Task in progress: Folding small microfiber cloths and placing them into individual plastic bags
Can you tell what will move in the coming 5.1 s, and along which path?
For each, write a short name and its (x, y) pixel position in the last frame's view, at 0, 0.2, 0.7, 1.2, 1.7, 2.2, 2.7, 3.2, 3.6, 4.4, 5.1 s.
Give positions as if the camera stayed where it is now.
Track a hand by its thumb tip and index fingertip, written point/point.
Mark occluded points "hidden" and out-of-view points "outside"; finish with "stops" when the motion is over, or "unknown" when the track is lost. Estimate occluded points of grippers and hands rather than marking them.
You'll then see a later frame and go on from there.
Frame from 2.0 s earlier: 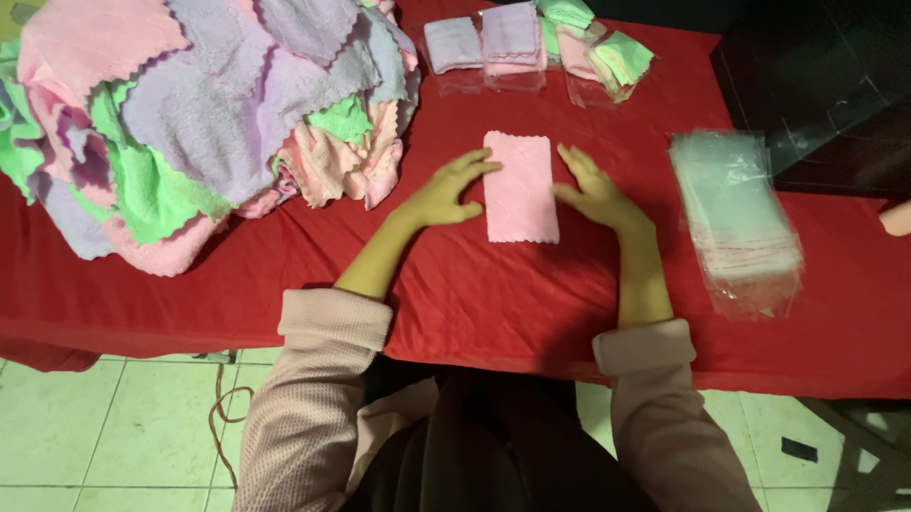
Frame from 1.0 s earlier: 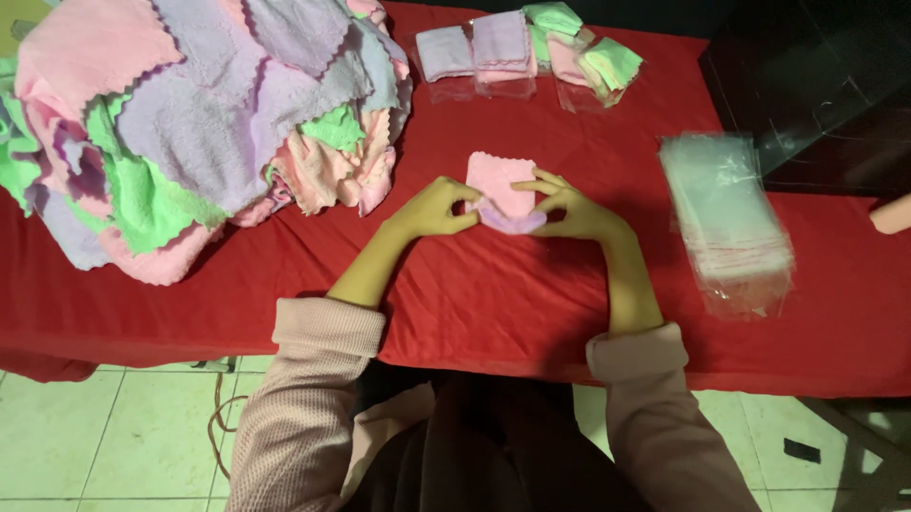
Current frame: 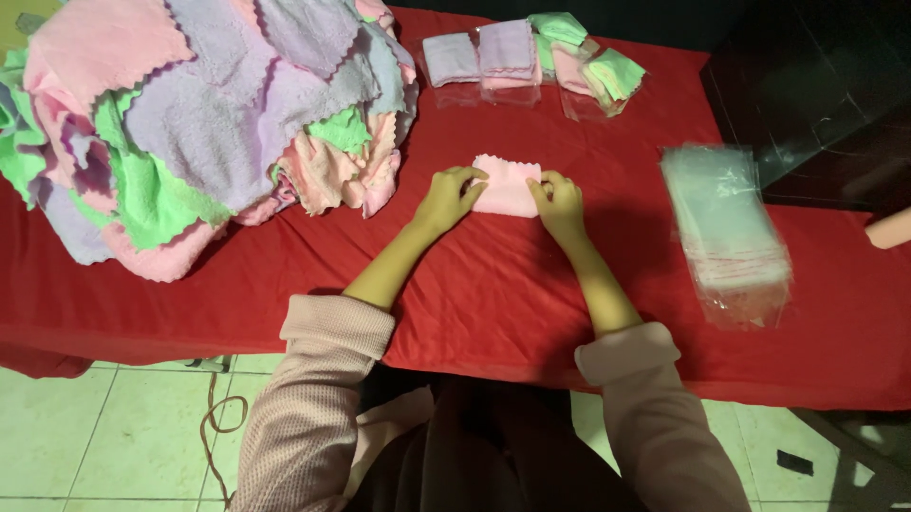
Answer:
pink microfiber cloth: (507, 186) (504, 185) (502, 188) (499, 189) (509, 183) (501, 200) (496, 210) (510, 214) stops
clear plastic bag: hidden hidden hidden hidden hidden hidden hidden hidden (722, 225) (641, 132) (498, 141)
left hand: (482, 186)/(488, 178) (481, 182)/(489, 172) (479, 190)/(484, 178) (478, 190)/(477, 177) (484, 198)/(478, 178) (481, 198)/(470, 188) (491, 217)/(499, 191) (493, 222)/(505, 198) (494, 222)/(506, 199) (513, 222)/(519, 188) (487, 173)/(487, 138)
right hand: (527, 180)/(535, 180) (526, 179)/(538, 181) (483, 205)/(484, 175) (501, 225)/(502, 172) (533, 183)/(519, 175) (525, 180)/(545, 157) (500, 212)/(501, 178) (524, 195)/(525, 165) (685, 208)/(683, 204) (620, 151)/(623, 157) (565, 172)/(566, 158)

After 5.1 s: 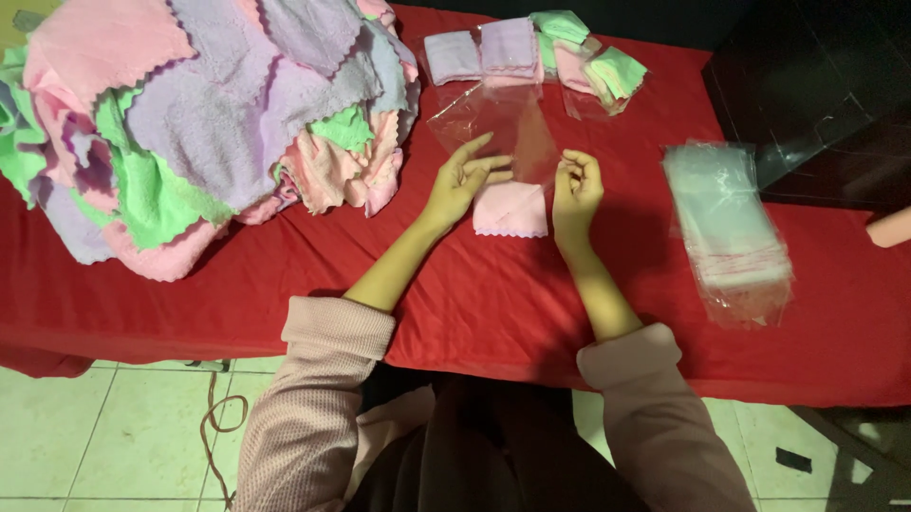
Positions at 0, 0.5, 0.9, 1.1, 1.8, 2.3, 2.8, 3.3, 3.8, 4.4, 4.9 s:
pink microfiber cloth: (510, 209) (510, 209) (510, 209) (510, 209) (510, 209) (511, 203) (567, 177) (515, 203) (521, 200) (516, 208) (515, 209)
clear plastic bag: (498, 135) (493, 140) (489, 143) (490, 145) (503, 159) (489, 140) (484, 140) (487, 127) (506, 123) (487, 126) (504, 131)
left hand: (487, 168)/(488, 132) (479, 151)/(472, 129) (491, 162)/(478, 136) (501, 173)/(437, 119) (496, 189)/(490, 186) (476, 173)/(472, 170) (468, 165)/(467, 165) (485, 172)/(481, 171) (502, 184)/(494, 176) (497, 171)/(497, 146) (510, 185)/(509, 154)
right hand: (565, 167)/(566, 153) (514, 188)/(531, 163) (528, 171)/(540, 161) (535, 172)/(537, 166) (538, 172)/(546, 171) (526, 207)/(549, 177) (590, 151)/(578, 152) (526, 175)/(541, 174) (526, 171)/(531, 167) (520, 180)/(540, 158) (536, 174)/(581, 168)

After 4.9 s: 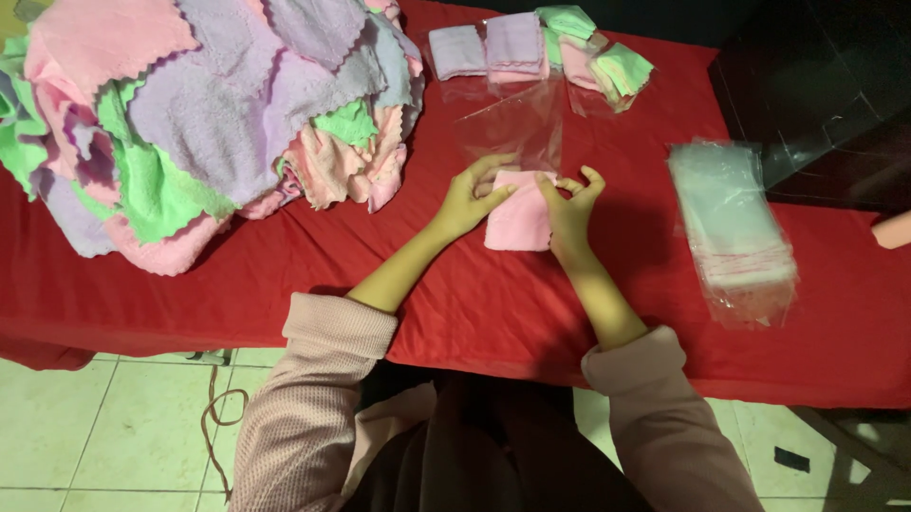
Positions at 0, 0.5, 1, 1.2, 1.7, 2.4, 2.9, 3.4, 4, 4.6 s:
pink microfiber cloth: (520, 210) (518, 212) (484, 156) (496, 162) (506, 166) (514, 164) (505, 152) (495, 144) (492, 145) (546, 152)
clear plastic bag: (510, 131) (500, 128) (435, 105) (449, 106) (459, 114) (477, 128) (491, 148) (492, 151) (494, 154) (544, 159)
left hand: (515, 186)/(514, 154) (513, 190)/(508, 158) (453, 135)/(440, 114) (473, 143)/(458, 118) (481, 150)/(467, 124) (499, 165)/(486, 141) (513, 183)/(507, 176) (517, 184)/(515, 184) (505, 187)/(505, 185) (499, 177)/(488, 154)
right hand: (541, 174)/(586, 169) (546, 173)/(587, 174) (519, 178)/(518, 168) (517, 183)/(515, 169) (531, 169)/(536, 159) (536, 174)/(543, 185) (528, 175)/(536, 176) (524, 181)/(528, 169) (550, 156)/(537, 165) (553, 179)/(557, 176)

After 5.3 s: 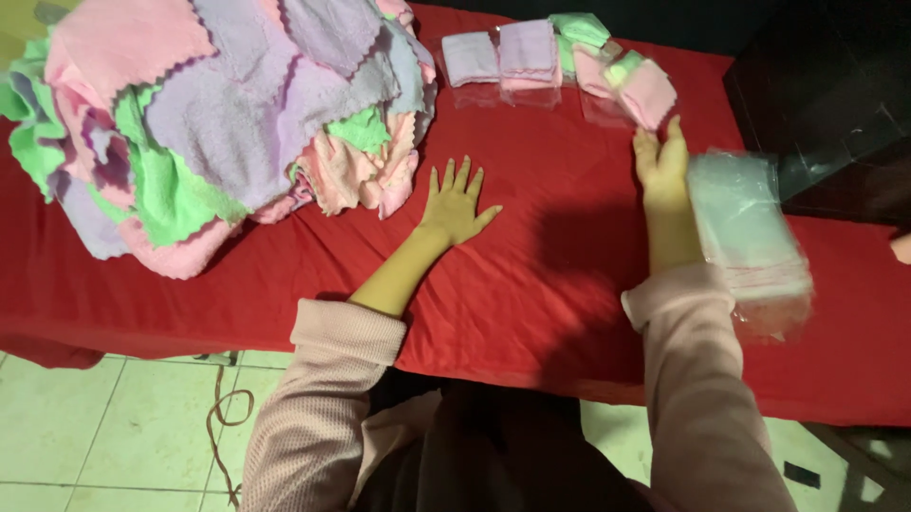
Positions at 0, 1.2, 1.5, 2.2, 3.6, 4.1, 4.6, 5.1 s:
lavender and pink microfiber cloth: (332, 30) (335, 30) (363, 52) (498, 189) (525, 179) (522, 163) (521, 204) (525, 203)
left hand: (500, 207)/(481, 172) (372, 99)/(351, 59) (378, 123)/(410, 69) (521, 191)/(529, 184) (464, 143)/(453, 134) (457, 196)/(453, 187) (459, 192)/(435, 174) (455, 195)/(451, 174)
right hand: (678, 111)/(657, 120) (578, 212)/(586, 189) (575, 210)/(580, 187) (540, 199)/(542, 181) (629, 173)/(623, 160) (605, 209)/(599, 205) (607, 198)/(619, 193) (595, 188)/(605, 165)

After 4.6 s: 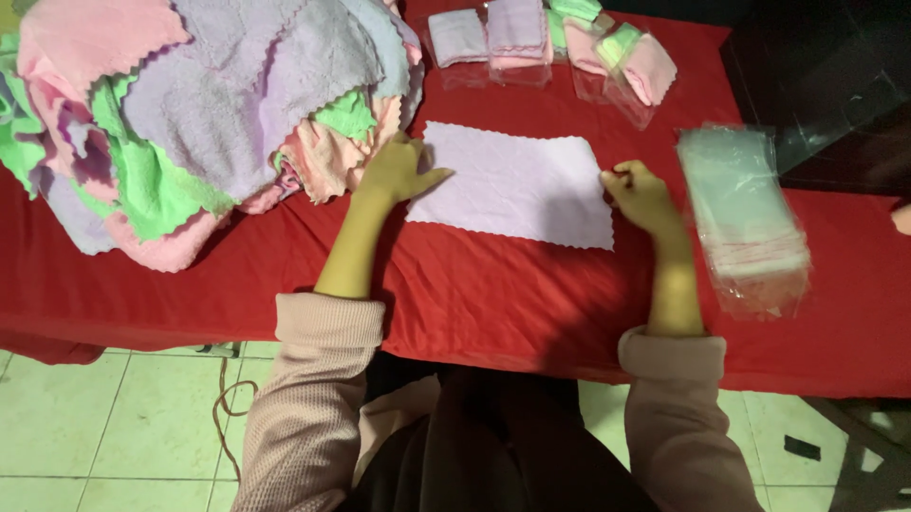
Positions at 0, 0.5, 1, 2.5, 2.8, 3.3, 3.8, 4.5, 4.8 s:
lavender and pink microfiber cloth: (512, 186) (517, 185) (519, 187) (532, 191) (546, 189) stops
left hand: (449, 176)/(424, 159) (446, 179)/(441, 158) (451, 205)/(449, 148) (478, 209)/(476, 134) (518, 211)/(525, 142) (492, 214)/(501, 175) (497, 229)/(505, 183) (497, 236)/(486, 152) (495, 237)/(492, 156)
right hand: (601, 178)/(614, 172) (589, 167)/(598, 144) (605, 160)/(620, 132) (517, 167)/(528, 139) (514, 162)/(541, 137) (522, 183)/(527, 150) (529, 184)/(535, 156) (488, 171)/(480, 140) (492, 168)/(491, 141)

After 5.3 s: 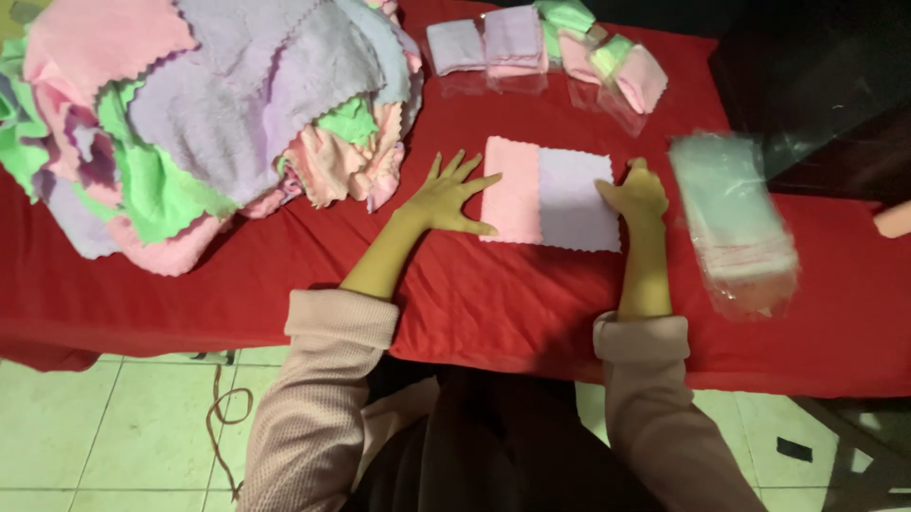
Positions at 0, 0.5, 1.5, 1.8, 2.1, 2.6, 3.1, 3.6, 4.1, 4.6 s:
lavender and pink microfiber cloth: (549, 195) (529, 192) (514, 188) (514, 188) (515, 189) (517, 192) (515, 190) (513, 181) (509, 175) (516, 177)
left hand: (495, 239)/(500, 178) (495, 239)/(504, 184) (494, 201)/(484, 200) (496, 211)/(501, 183) (500, 241)/(503, 184) (465, 209)/(494, 176) (485, 218)/(495, 192) (484, 195)/(482, 191) (482, 177)/(473, 159) (505, 191)/(513, 169)
right hand: (594, 187)/(630, 163) (555, 161)/(569, 141) (517, 157)/(513, 144) (500, 185)/(508, 153) (522, 232)/(535, 152) (576, 196)/(572, 152) (537, 238)/(526, 180) (535, 195)/(533, 188) (532, 173)/(541, 167) (538, 172)/(531, 167)

